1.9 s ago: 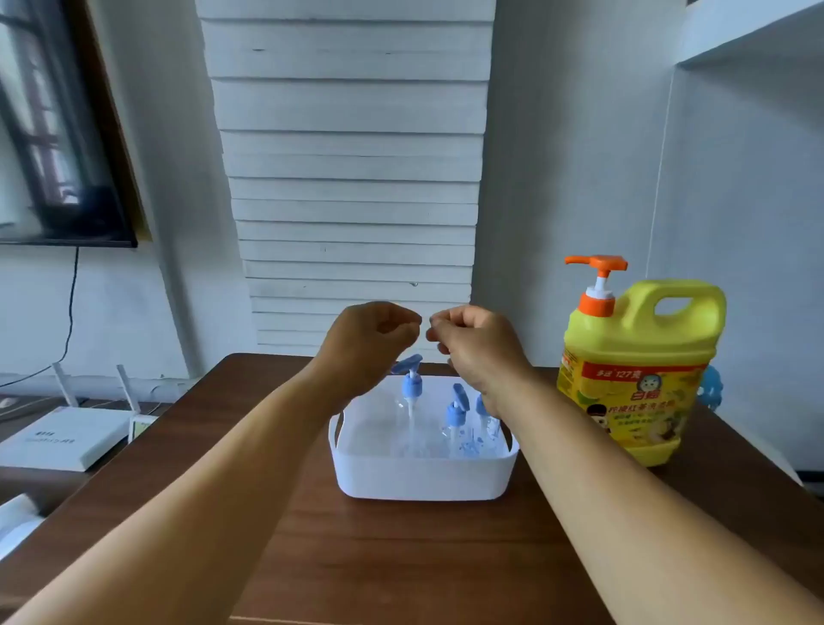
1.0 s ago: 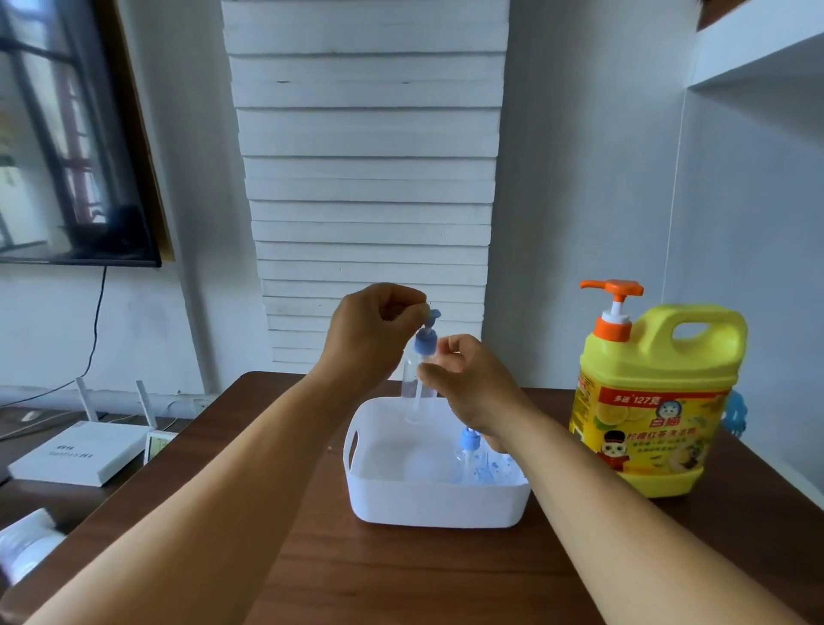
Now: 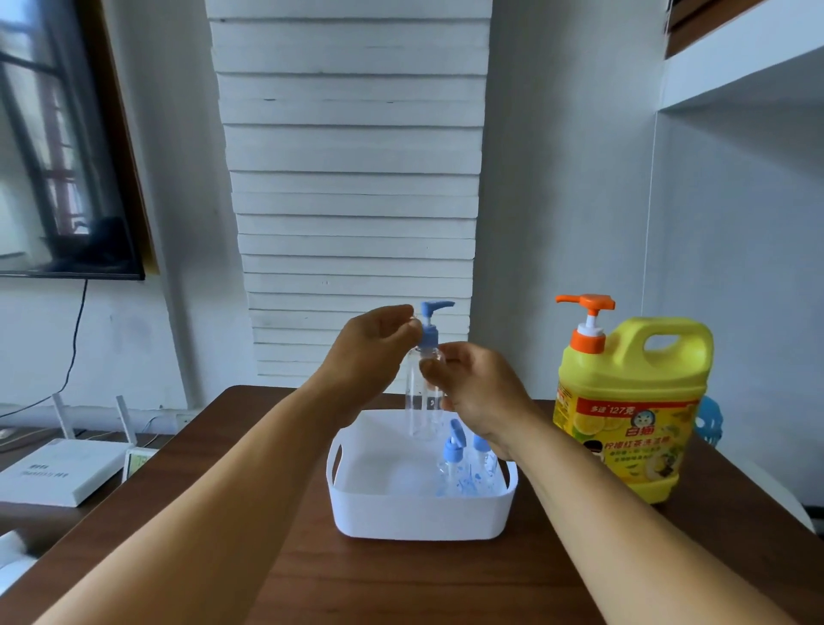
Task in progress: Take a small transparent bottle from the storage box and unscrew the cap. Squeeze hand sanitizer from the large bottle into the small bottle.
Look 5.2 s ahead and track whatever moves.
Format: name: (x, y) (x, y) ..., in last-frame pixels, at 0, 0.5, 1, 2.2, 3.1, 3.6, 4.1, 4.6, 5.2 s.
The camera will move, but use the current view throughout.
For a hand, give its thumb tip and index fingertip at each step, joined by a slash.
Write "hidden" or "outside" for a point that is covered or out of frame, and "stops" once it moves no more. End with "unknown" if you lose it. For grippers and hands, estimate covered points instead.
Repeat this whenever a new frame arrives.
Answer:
small clear plastic bottle: (425, 393) (431, 397) (436, 404) (482, 402) (460, 404) (451, 402) (502, 386) (534, 348) (533, 331)
blue pump head with tube: (429, 326) (434, 330) (397, 283) (453, 485) (454, 520) (439, 518) stops
left hand: (416, 316)/(427, 311) (426, 330)/(425, 327) (407, 289)/(405, 290) (461, 484)/(463, 468) (454, 510)/(453, 500) (440, 431)/(422, 399) (509, 369)/(491, 346) (550, 341)/(535, 311) (546, 335)/(534, 301)
right hand: (421, 355)/(424, 365) (423, 361)/(427, 363) (429, 376)/(438, 380) (485, 354)/(494, 350) (461, 362)/(466, 354) (449, 366)/(455, 357) (505, 328)/(509, 308) (597, 280)/(576, 290) (583, 290)/(571, 305)

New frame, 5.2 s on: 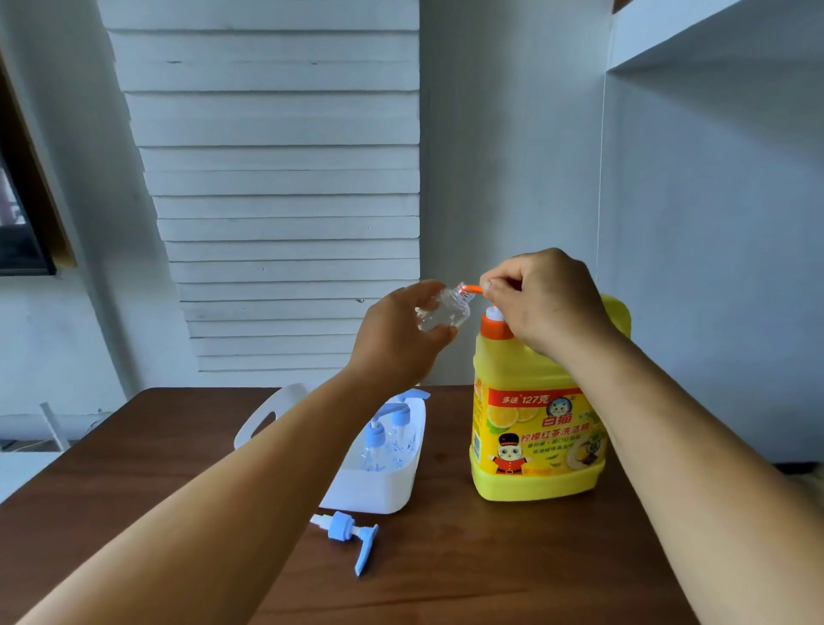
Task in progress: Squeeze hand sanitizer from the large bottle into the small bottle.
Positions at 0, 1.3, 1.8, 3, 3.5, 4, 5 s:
left hand: (457, 321)/(447, 283) (457, 325)/(450, 285) (457, 326)/(449, 284) (456, 323)/(450, 285) (459, 326)/(452, 284) (459, 330)/(449, 287) (461, 337)/(452, 298)
right hand: (493, 268)/(483, 286) (493, 275)/(487, 287) (495, 278)/(485, 289) (494, 275)/(485, 283) (493, 277)/(483, 281) (488, 281)/(481, 285) (492, 285)/(481, 296)

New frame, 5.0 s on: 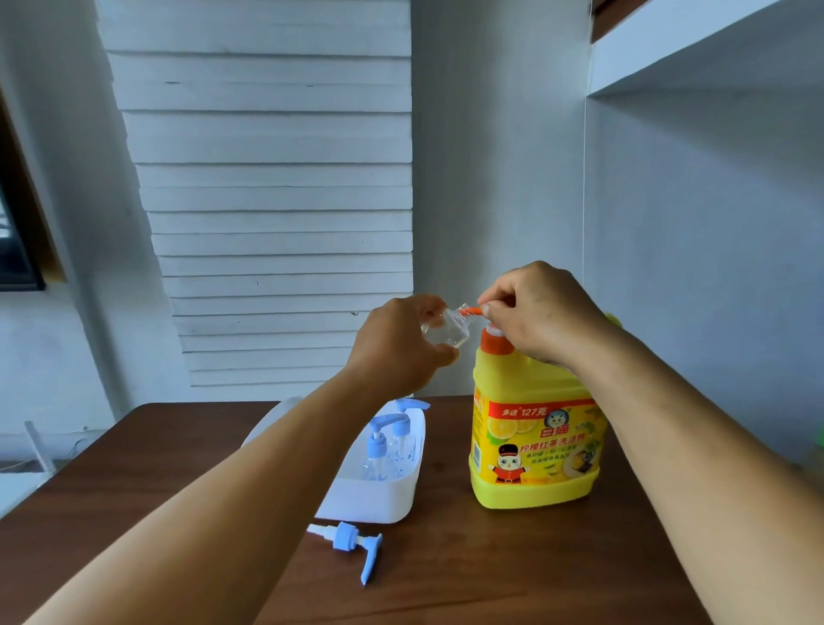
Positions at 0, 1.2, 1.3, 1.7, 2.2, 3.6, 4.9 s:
right hand: (488, 299)/(478, 309) (495, 289)/(483, 296) (490, 295)/(479, 299) (490, 291)/(480, 293) (492, 297)/(482, 304) (489, 300)/(477, 299) (494, 296)/(482, 295)

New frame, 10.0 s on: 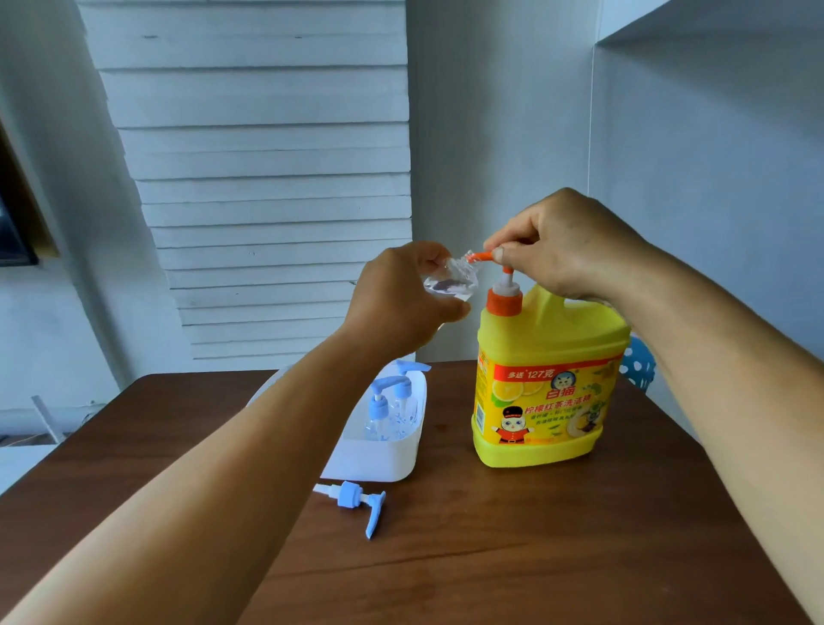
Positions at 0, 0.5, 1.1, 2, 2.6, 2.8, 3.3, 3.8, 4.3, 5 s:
small clear plastic bottle: (451, 285) (451, 287) (448, 293) (447, 291) (447, 292) (445, 298) (445, 298) (446, 300) (446, 303) (445, 310)
left hand: (467, 306)/(452, 263) (467, 307)/(455, 264) (468, 311)/(454, 270) (470, 305)/(455, 269) (471, 305)/(455, 268) (469, 314)/(453, 278) stops

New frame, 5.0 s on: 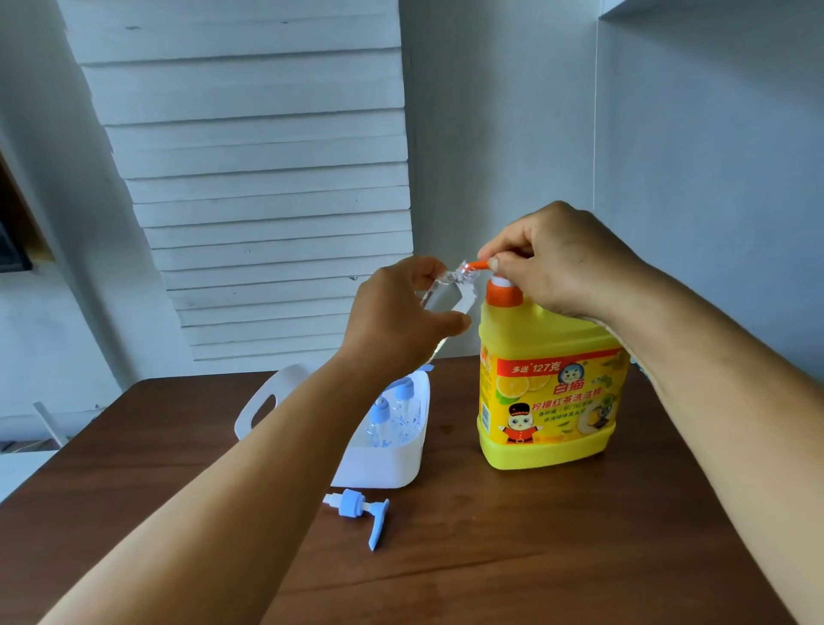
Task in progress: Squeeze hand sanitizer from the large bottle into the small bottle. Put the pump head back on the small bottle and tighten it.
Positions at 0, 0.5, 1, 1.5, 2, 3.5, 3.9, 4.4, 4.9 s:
small clear plastic bottle: (445, 307) (450, 313) (449, 322) (334, 385) (259, 509) (242, 533) (242, 533) (252, 523) (252, 522)
blue pump head with tube: (357, 505) (357, 505) (357, 505) (357, 505) (349, 511) (264, 380) (251, 363) (260, 368) (261, 442)
left hand: (472, 315)/(450, 273) (470, 306)/(454, 279) (471, 314)/(450, 283) (365, 371)/(349, 334) (300, 489)/(271, 437) (271, 395)/(275, 387) (291, 484)/(259, 422) (295, 493)/(275, 447) (297, 492)/(279, 448)
right hand: (491, 246)/(476, 249) (501, 221)/(479, 226) (505, 220)/(489, 226) (363, 324)/(352, 291) (346, 488)/(339, 475) (218, 427)/(225, 392) (243, 364)/(227, 369) (249, 374)/(239, 375) (243, 465)/(247, 448)

